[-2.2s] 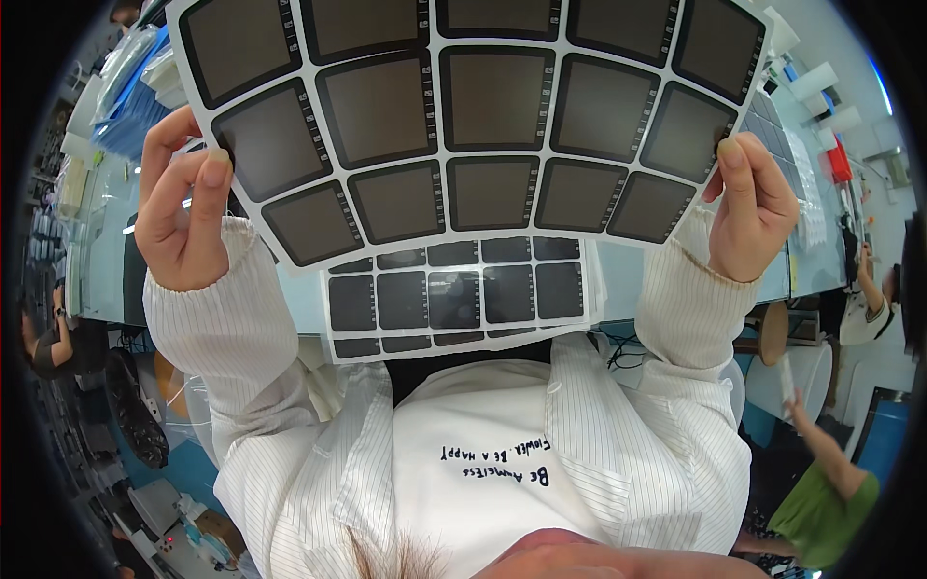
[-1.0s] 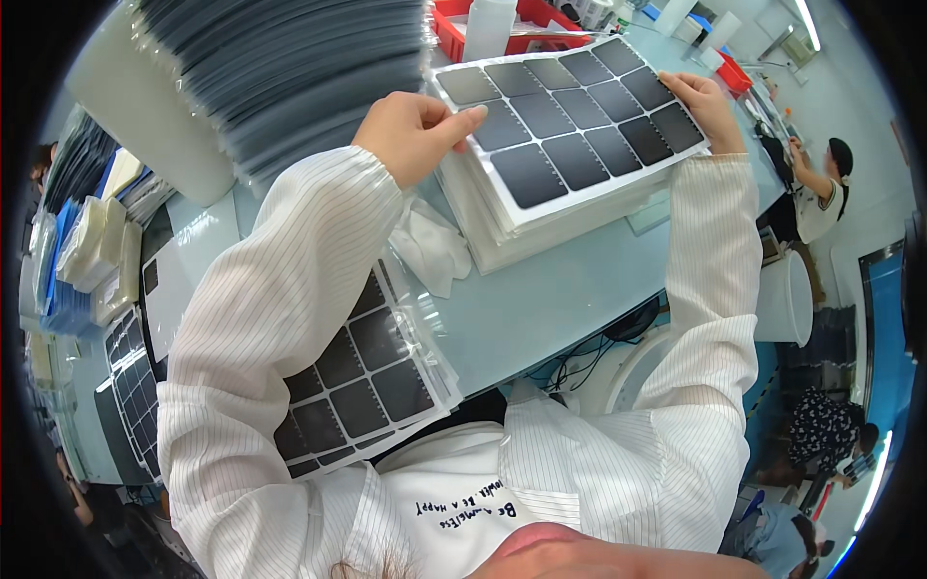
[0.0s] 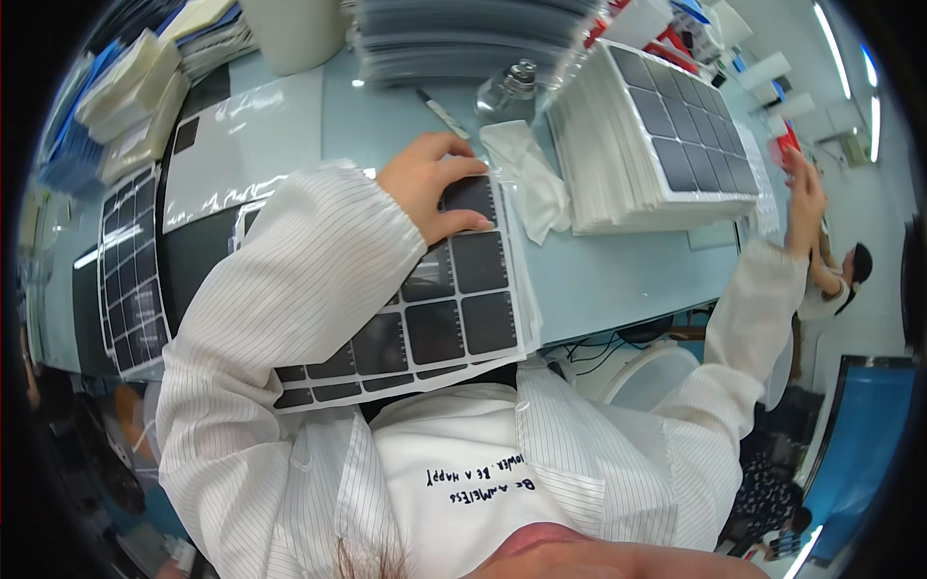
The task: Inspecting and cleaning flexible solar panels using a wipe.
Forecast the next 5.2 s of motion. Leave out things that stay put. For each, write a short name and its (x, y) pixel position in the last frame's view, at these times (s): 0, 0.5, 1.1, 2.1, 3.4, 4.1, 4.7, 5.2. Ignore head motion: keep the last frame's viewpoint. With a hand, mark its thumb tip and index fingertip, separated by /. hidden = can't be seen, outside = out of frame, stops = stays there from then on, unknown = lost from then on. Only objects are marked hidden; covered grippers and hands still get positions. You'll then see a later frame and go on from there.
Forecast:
white sheet of dark square panels: (398, 307) (398, 307) (386, 274) (390, 279) (421, 299) (446, 343) (413, 324) (406, 316)
white cloth wipe: (530, 177) (530, 177) (530, 177) (530, 177) (530, 177) (530, 177) (530, 177) (520, 155)
clear plastic film: (408, 300) (419, 283) (385, 294) (214, 459) hidden hidden hidden hidden
left hand: (477, 218)/(483, 171) (484, 180)/(482, 172) (318, 338)/(314, 334) (182, 475)/(181, 476) (247, 331)/(244, 345) (254, 369)/(247, 379) (255, 352)/(246, 362) (252, 337)/(243, 347)
right hand: (797, 162)/(789, 149) (532, 167)/(527, 169) (507, 173)/(502, 180) (519, 170)/(510, 178) (561, 224)/(570, 243) (585, 251)/(593, 274) (540, 249)/(549, 264) (543, 160)/(548, 155)

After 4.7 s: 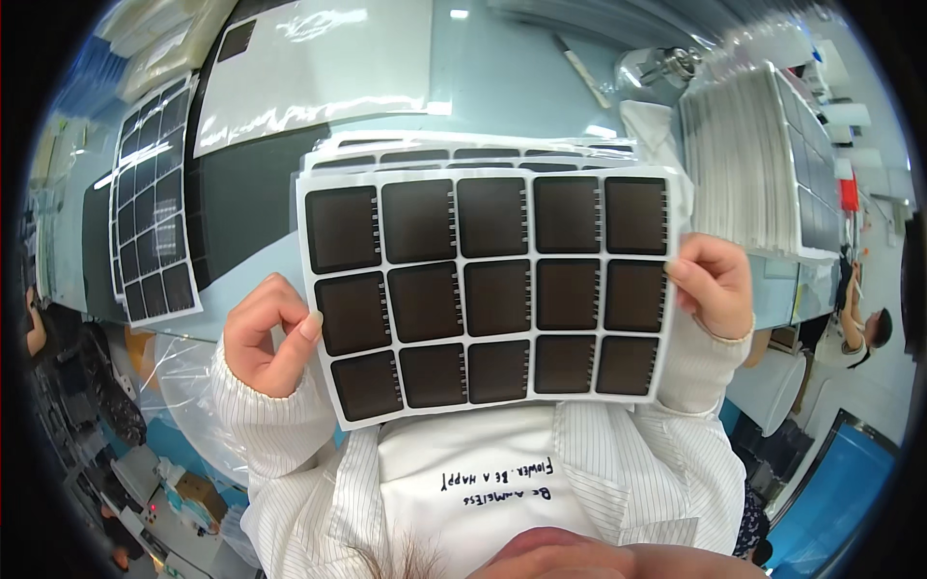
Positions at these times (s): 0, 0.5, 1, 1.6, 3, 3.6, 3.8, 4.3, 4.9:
white sheet of dark square panels: (495, 297) (488, 282) (490, 282) (490, 283) (460, 292) (461, 307) (475, 286) (492, 272) (478, 268)
white cloth wipe: (655, 138) (653, 142) (653, 135) (666, 146) (382, 199) (367, 209) (406, 170) (629, 123) (684, 176)
left hand: (314, 325)/(300, 336) (309, 304)/(297, 316) (314, 302)/(301, 314) (314, 303)/(300, 314) (325, 291)/(315, 309) (325, 290)/(317, 307) (326, 290)/(317, 307) (318, 284)/(308, 306) (302, 291)/(290, 306)
right hand: (675, 263)/(676, 280) (678, 158)/(682, 153) (677, 130)/(675, 121) (688, 140)/(682, 124) (421, 232)/(418, 227) (416, 236)/(415, 232) (443, 210)/(436, 202) (659, 134)/(646, 114) (692, 208)/(713, 183)

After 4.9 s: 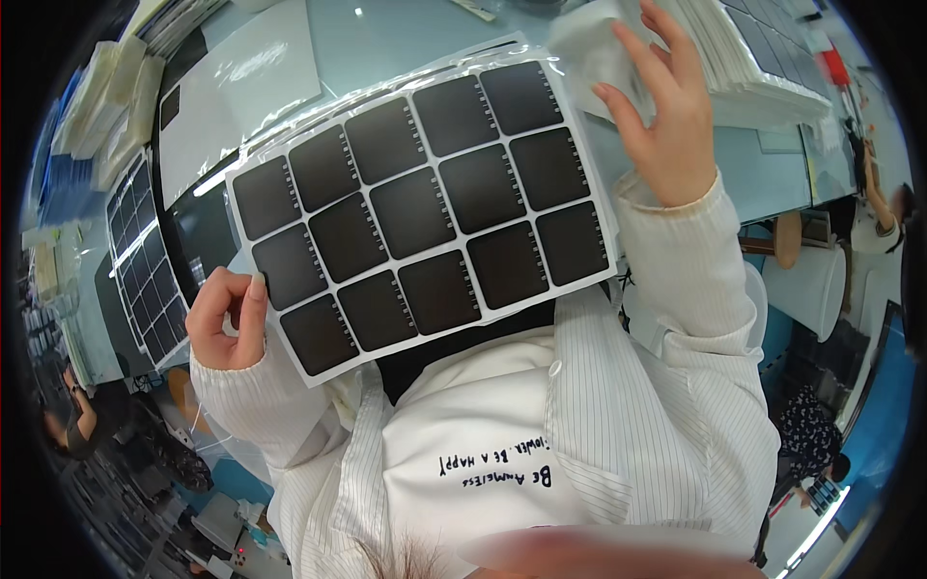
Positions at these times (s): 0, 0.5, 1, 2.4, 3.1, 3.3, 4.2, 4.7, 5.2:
white sheet of dark square panels: (416, 214) (434, 211) (423, 194) (435, 107) (652, 43) (751, 27) (750, 18) (742, 12) (742, 12)
white cloth wipe: (591, 51) (533, 31) stops
left hand: (258, 280)/(253, 296) (270, 263)/(263, 278) (236, 260)/(242, 285) (185, 267)/(185, 281) (334, 81)/(299, 112) outside (547, 61)/(526, 27) (503, 96)/(499, 55) (496, 65)/(499, 53)
right hand: (613, 79)/(621, 42) (597, 151)/(599, 165) (618, 101)/(610, 120) (751, 79)/(732, 102) (832, 101)/(818, 108) (833, 60)/(821, 66) (798, 24)/(788, 25) unknown

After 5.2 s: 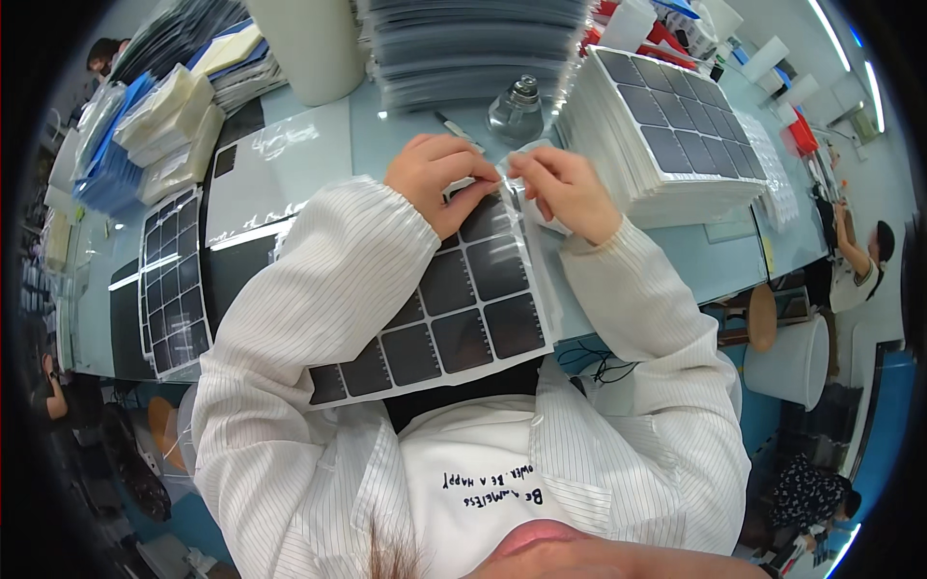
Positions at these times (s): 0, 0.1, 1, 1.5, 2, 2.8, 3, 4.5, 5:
white sheet of dark square panels: (420, 301) (420, 301) (420, 286) (424, 290) (409, 307) (403, 342) (403, 342) (434, 283) (445, 274)
clear plastic film: (432, 292) (427, 289) (254, 473) hidden hidden hidden hidden hidden hidden
left hand: (485, 186)/(488, 177) (481, 187)/(484, 178) (182, 517)/(191, 518) (175, 429)/(177, 431) (276, 324)/(274, 341) (255, 357)/(256, 374) (252, 356)/(254, 373) (265, 307)/(271, 325) (270, 301)/(278, 320)
right hand: (519, 169)/(516, 183) (494, 167)/(493, 185) (503, 167)/(507, 185) (516, 172)/(511, 184) (519, 256)/(529, 267) (538, 264)/(556, 283) (538, 264)/(555, 282) (573, 199)/(576, 218) (587, 193)/(593, 212)

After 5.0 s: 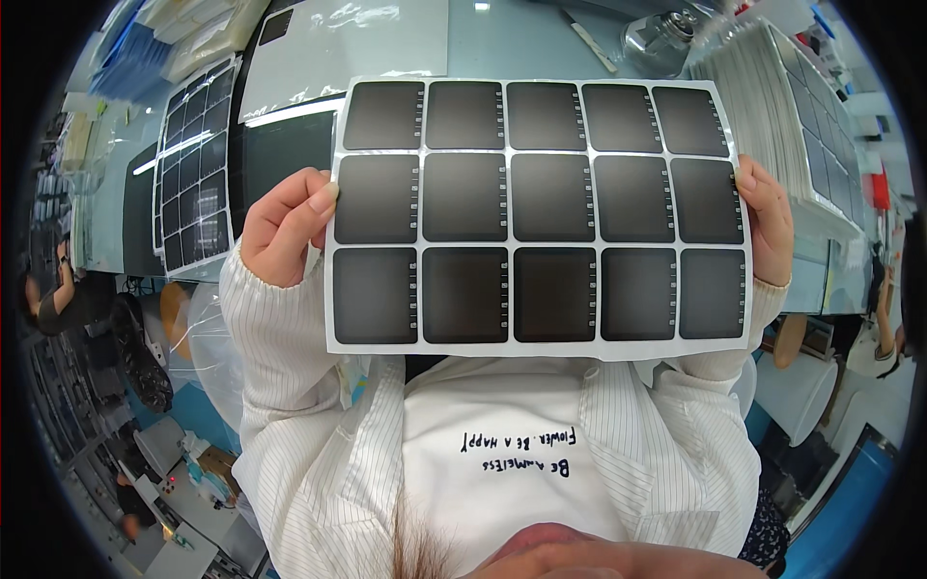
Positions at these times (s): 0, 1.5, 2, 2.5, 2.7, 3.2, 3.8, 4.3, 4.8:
white sheet of dark square panels: (550, 198) (522, 199) (521, 200) (520, 201) (520, 201) (523, 201) (521, 195) (525, 186) (523, 185)
white cloth wipe: hidden (692, 126) (687, 135) (692, 110) (736, 108) (713, 89) (686, 36) (444, 264) (434, 260)
left hand: (321, 195)/(327, 222) (347, 207)/(339, 227) unknown
right hand: (742, 174)/(741, 196) (719, 107)/(720, 97) (718, 144)/(704, 106) (694, 90)/(684, 98) (756, 96)/(764, 86) (754, 56)/(711, 46) (707, 79)/(692, 43) (498, 272)/(474, 254) (492, 258)/(473, 240)

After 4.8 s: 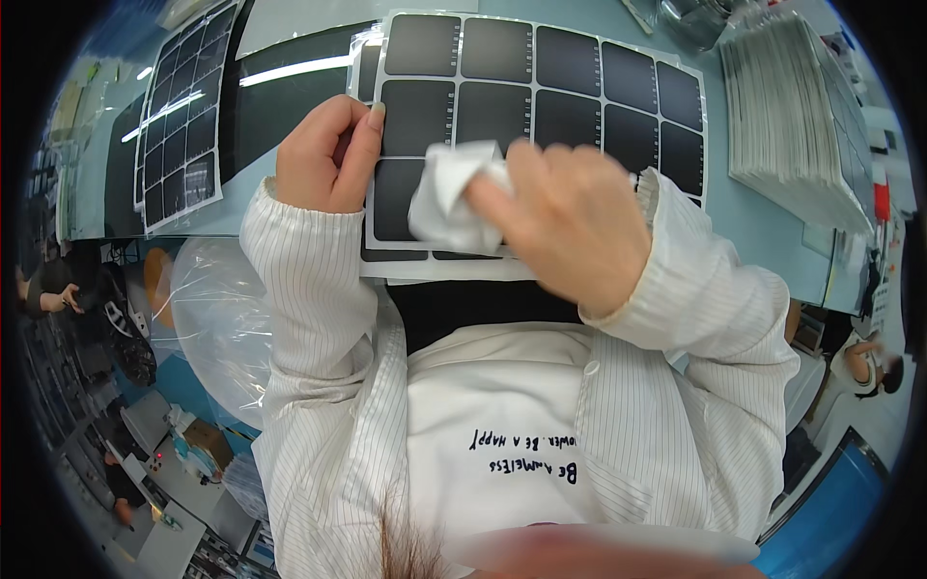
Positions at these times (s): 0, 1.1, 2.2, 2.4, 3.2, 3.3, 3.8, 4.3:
white sheet of dark square panels: (553, 127) (539, 146) (559, 152) (553, 149) (662, 71) (707, 72) (845, 117) (815, 115)
white cloth wipe: (456, 195) (733, 96) (722, 58) stops
left hand: (379, 116)/(365, 139) (364, 130)/(350, 153) (348, 113)/(339, 145) (334, 113)/(327, 145) (326, 27)/(299, 56) outside/(354, 6) (845, 63)/(814, 54) (807, 72)/(771, 61)
right hand: (515, 203)/(496, 181) (732, 154)/(730, 118) (755, 150)/(747, 176) (758, 148)/(750, 177) (860, 198)/(847, 204) (875, 208)/(862, 210) unknown

